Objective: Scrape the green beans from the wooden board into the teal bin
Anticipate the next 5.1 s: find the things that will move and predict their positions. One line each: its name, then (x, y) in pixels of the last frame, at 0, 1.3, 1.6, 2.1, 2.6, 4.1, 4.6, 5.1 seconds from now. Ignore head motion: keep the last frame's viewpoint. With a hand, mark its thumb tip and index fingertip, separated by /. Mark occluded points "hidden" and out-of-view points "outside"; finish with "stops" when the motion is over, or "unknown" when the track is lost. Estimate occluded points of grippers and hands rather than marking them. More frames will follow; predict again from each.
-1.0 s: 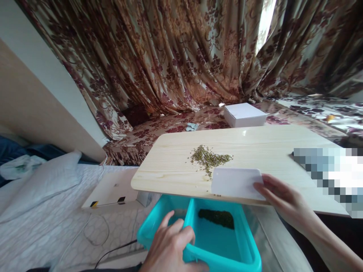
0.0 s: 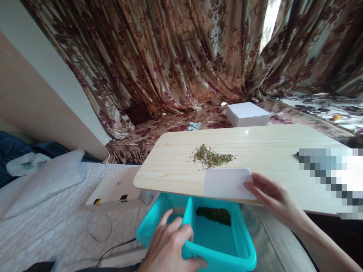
white plastic scraper: (229, 184) (238, 167) (242, 171) (247, 178) (241, 174) (241, 177) (234, 177) (229, 179)
left hand: (199, 266)/(189, 246) (199, 266)/(191, 248) (199, 263)/(190, 246) (200, 264)/(191, 247) (200, 267)/(190, 246) (200, 265)/(190, 243) (196, 256)/(190, 241) (199, 262)/(188, 242)
right hand: (246, 183)/(242, 181) (252, 168)/(252, 168) (258, 174)/(257, 172) (263, 181)/(263, 178) (257, 177)/(257, 175) (256, 182)/(257, 178) (250, 180)/(249, 177) (243, 183)/(243, 181)

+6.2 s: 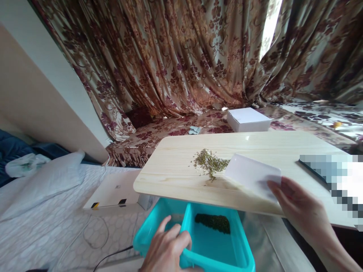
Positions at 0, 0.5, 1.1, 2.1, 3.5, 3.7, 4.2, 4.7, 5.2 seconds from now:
white plastic scraper: (252, 175) (238, 174) (235, 175) (236, 178) (221, 175) (217, 178) (239, 180) (237, 176) (236, 174)
right hand: (266, 184)/(267, 180) (252, 177)/(251, 176) (249, 177)/(249, 177) (250, 183)/(250, 181) (233, 177)/(233, 177) (229, 176)/(231, 180) (255, 185)/(254, 181) (251, 180)/(251, 179) (249, 179)/(248, 177)

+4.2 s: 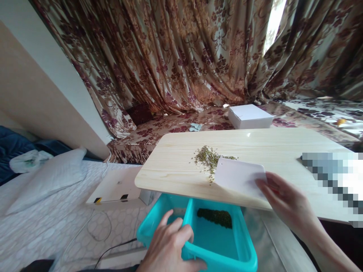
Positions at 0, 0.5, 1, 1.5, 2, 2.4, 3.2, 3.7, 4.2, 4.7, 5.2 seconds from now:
white plastic scraper: (240, 177) (238, 172) (237, 171) (235, 176) (232, 175) (224, 183) (238, 172) (234, 167) (235, 172) (237, 176) (236, 173)
left hand: (199, 267)/(190, 246) (199, 268)/(189, 245) (198, 268)/(189, 245) (199, 268)/(189, 245) (197, 267)/(188, 246) (198, 268)/(188, 245) outside/(196, 246) outside/(194, 247) (203, 271)/(193, 247) stops
right hand: (257, 181)/(255, 178) (252, 177)/(252, 175) (250, 176)/(250, 174) (249, 180)/(249, 177) (245, 179)/(246, 177) (237, 186)/(237, 183) (251, 177)/(252, 175) (247, 172)/(246, 171) (249, 175)/(249, 174) stops

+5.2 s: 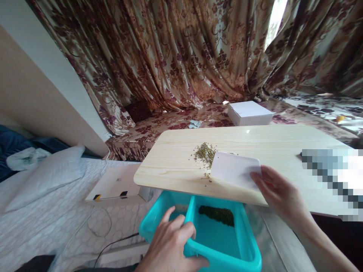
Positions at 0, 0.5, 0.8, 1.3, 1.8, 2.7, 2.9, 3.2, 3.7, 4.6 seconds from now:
white plastic scraper: (236, 170) (231, 169) (233, 171) (235, 174) (228, 178) (226, 168) (224, 170) (223, 178) (245, 167) (234, 170)
left hand: (202, 267)/(192, 242) (201, 265)/(192, 242) (200, 265)/(191, 242) (200, 266)/(190, 241) (198, 260)/(188, 239) (197, 262)/(186, 241) (197, 263)/(186, 241) (198, 264)/(186, 239) (205, 263)/(194, 240) (207, 266)/(196, 243)
right hand: (250, 174)/(250, 172) (244, 171)/(244, 171) (247, 174)/(246, 172) (249, 177)/(248, 175) (243, 181)/(243, 177) (238, 170)/(239, 169) (237, 173)/(238, 171) (236, 179)/(238, 176) (257, 171)/(260, 169) (248, 171)/(249, 169)

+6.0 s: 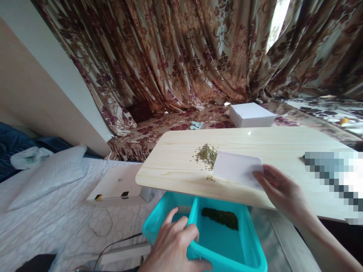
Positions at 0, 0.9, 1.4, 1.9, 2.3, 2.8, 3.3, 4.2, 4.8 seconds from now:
white plastic scraper: (238, 169) (230, 171) (238, 174) (230, 172) (227, 173) (224, 176) (236, 180) (263, 161) (246, 158)
teal two-compartment bin: (204, 232) (201, 229) (202, 230) (200, 231) (200, 231) (197, 230) (197, 230) (212, 232) (211, 230)
pile of green beans: (208, 156) (208, 156) (208, 156) (208, 156) (208, 156) (208, 156) (208, 156) (208, 156) (218, 156)
left hand: (206, 271)/(195, 245) (205, 268)/(194, 241) (205, 266)/(194, 241) (204, 268)/(193, 242) (203, 268)/(192, 243) (201, 265)/(190, 242) (200, 264)/(190, 243) (215, 266)/(200, 246) (201, 246)/(200, 243)
right hand: (251, 172)/(252, 171) (245, 173)/(246, 172) (253, 178)/(253, 175) (243, 174)/(244, 173) (238, 173)/(240, 173) (237, 175)/(239, 175) (250, 183)/(252, 181) (281, 167)/(280, 165) (261, 160)/(259, 160)

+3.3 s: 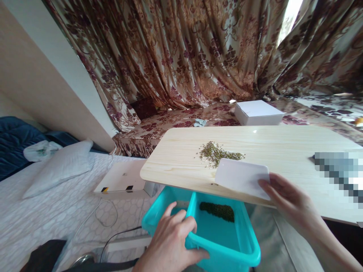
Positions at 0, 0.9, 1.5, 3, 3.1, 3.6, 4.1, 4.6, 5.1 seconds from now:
white plastic scraper: (242, 178) (271, 160) (253, 156) (262, 174) (263, 175) (259, 174) (258, 180) (250, 174) (261, 171)
teal two-compartment bin: (201, 225) (215, 228) (214, 226) (215, 231) stops
pile of green beans: (216, 154) (216, 154) (224, 153) (219, 154) stops
left hand: (203, 258)/(194, 237) (218, 261)/(203, 240) (204, 240)/(203, 238) (216, 267)/(204, 242) (215, 267)/(204, 242) (214, 264)/(204, 242) (217, 262)/(204, 242) (214, 260)/(204, 243) (213, 260)/(203, 241)
right hand: (257, 182)/(258, 180) (290, 167)/(288, 164) (268, 159)/(266, 159) (281, 178)/(280, 175) (281, 179)/(281, 177) (277, 178)/(276, 176) (278, 183)/(277, 180) (266, 176)/(266, 177) (279, 176)/(279, 173)

